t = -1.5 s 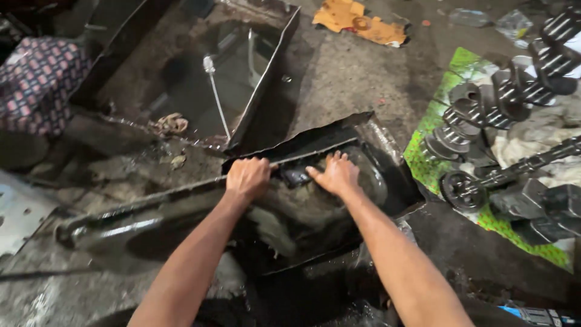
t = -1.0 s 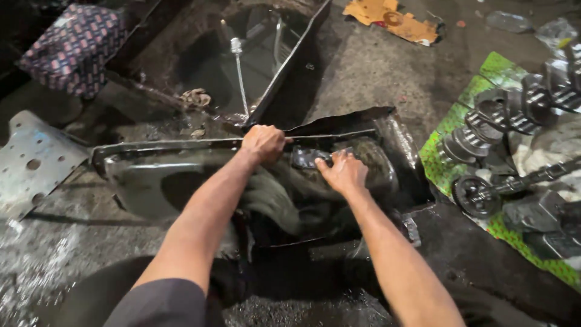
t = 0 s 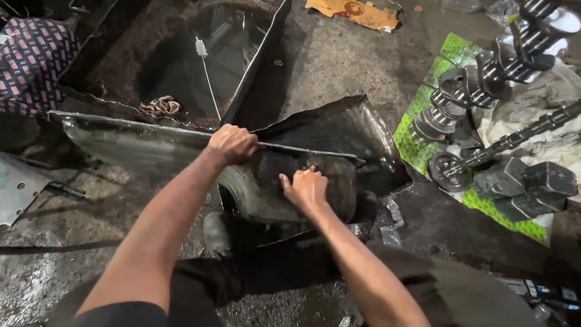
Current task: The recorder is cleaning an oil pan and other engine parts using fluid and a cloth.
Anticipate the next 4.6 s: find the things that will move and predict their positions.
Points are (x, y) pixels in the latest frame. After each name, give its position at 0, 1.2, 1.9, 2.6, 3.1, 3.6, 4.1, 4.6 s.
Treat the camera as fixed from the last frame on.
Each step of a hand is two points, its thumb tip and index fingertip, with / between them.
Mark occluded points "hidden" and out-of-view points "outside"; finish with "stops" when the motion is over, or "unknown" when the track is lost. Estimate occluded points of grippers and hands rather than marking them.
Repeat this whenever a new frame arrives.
long dark metal oil pan: (245, 168) (240, 169) (243, 171) (232, 172) (234, 176) (236, 171) (230, 170) (235, 172)
small dark scrubbing cloth: (283, 169) (290, 171) (268, 174) (281, 183) (252, 175) (223, 167) (272, 173) (221, 167)
left hand: (256, 147)/(248, 149) (274, 162)/(268, 142) (279, 189)/(274, 165) (291, 202)/(291, 178) (197, 174)/(206, 152) (227, 176)/(232, 165) (268, 182)/(273, 173) (222, 171)/(220, 156)
right hand: (281, 177)/(301, 180) (285, 183)/(309, 170) (299, 181)/(309, 171) (306, 189)/(306, 172) stops

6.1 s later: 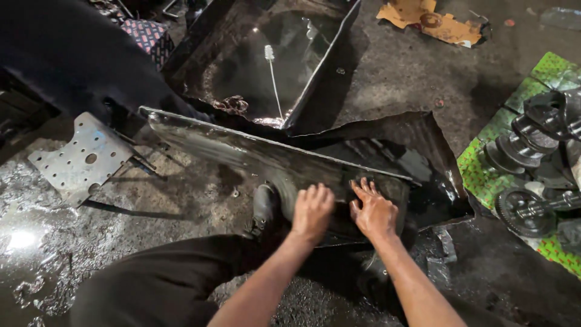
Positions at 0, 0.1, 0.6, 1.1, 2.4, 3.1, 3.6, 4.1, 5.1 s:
small dark scrubbing cloth: (324, 196) (324, 195) (308, 181) (319, 189) (300, 175) (272, 163) (275, 156) (319, 177) (328, 191)
left hand: (320, 201)/(323, 189) (323, 201)/(326, 189) (306, 189)/(307, 176) (319, 197)/(323, 183) (297, 187)/(302, 170) (277, 174)/(280, 164) (274, 166)/(279, 156) (315, 186)/(322, 173) (321, 196)/(327, 187)
right hand: (353, 203)/(353, 181) (352, 204)/(353, 182) (353, 205)/(354, 185) (354, 204)/(354, 182) (352, 205)/(354, 187) (353, 205)/(354, 183) (355, 201)/(358, 179) (338, 227)/(333, 206) (348, 219)/(352, 199)

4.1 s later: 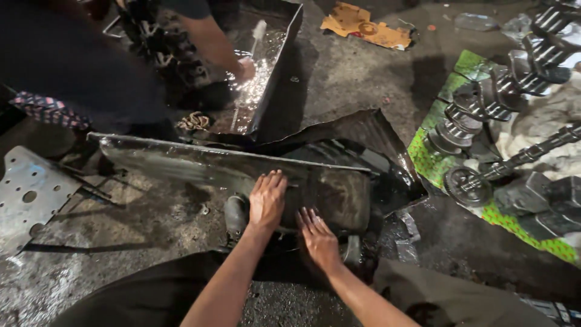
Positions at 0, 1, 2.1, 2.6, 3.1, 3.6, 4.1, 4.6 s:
small dark scrubbing cloth: (282, 182) (293, 194) (297, 212) (281, 188) (286, 177) (296, 209) (304, 217) (285, 191)
left hand: (279, 191)/(285, 178) (287, 200)/(291, 191) (293, 220)/(295, 199) (281, 197)/(281, 182) (288, 186)/(288, 172) (295, 214)/(298, 198) (301, 221)/(303, 204) (282, 202)/(285, 183)
right hand: (308, 227)/(301, 208) (316, 217)/(318, 198) (329, 194)/(334, 176) (323, 220)/(328, 202) (324, 234)/(328, 213) (324, 217)/(320, 194) (323, 193)/(320, 173) (319, 217)/(317, 195)

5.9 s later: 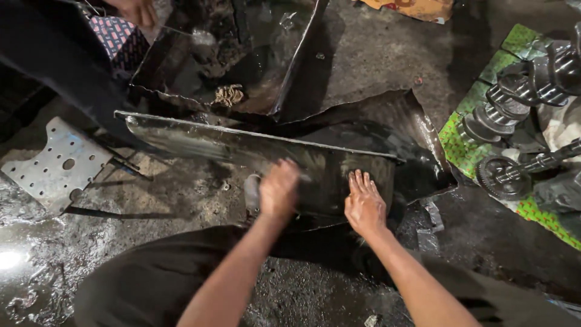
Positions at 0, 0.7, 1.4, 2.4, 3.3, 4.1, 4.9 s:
long dark metal oil pan: (268, 163) (271, 165) (273, 164) (268, 162) (257, 159) (268, 161) (269, 164)
small dark scrubbing cloth: (292, 173) (304, 184) (317, 187) (246, 139) (293, 158) (322, 183) (316, 207)
left hand: (288, 182)/(292, 165) (297, 194)/(303, 177) (311, 196)/(318, 181) (248, 157)/(254, 142) (291, 171)/(292, 150) (320, 193)/(324, 174) (316, 215)/(321, 198)
right hand: (350, 198)/(353, 174) (344, 193)/(343, 171) (351, 186)/(352, 164) (358, 185)/(360, 166) (326, 208)/(330, 188) (344, 202)/(348, 179) (343, 186)/(340, 164)

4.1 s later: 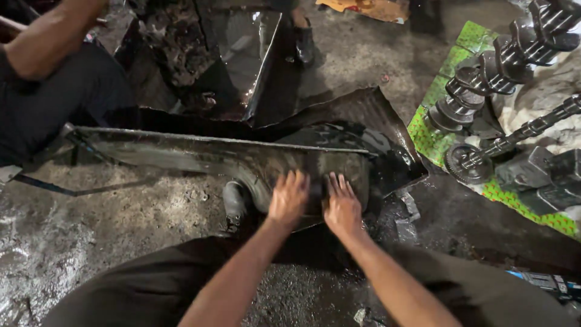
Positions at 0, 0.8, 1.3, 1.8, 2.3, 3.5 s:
small dark scrubbing cloth: (302, 183) (298, 207) (291, 191) (268, 159) (282, 184) (288, 189)
left hand: (301, 193)/(303, 174) (300, 216)/(303, 198) (289, 202)/(292, 183) (273, 173)/(271, 154) (280, 196)/(284, 177) (285, 198)/(290, 180)
right hand: (326, 199)/(329, 176) (324, 184)/(319, 162) (318, 199)/(317, 177) (314, 215)/(312, 192) (321, 207)/(313, 184) (316, 186)/(312, 158)

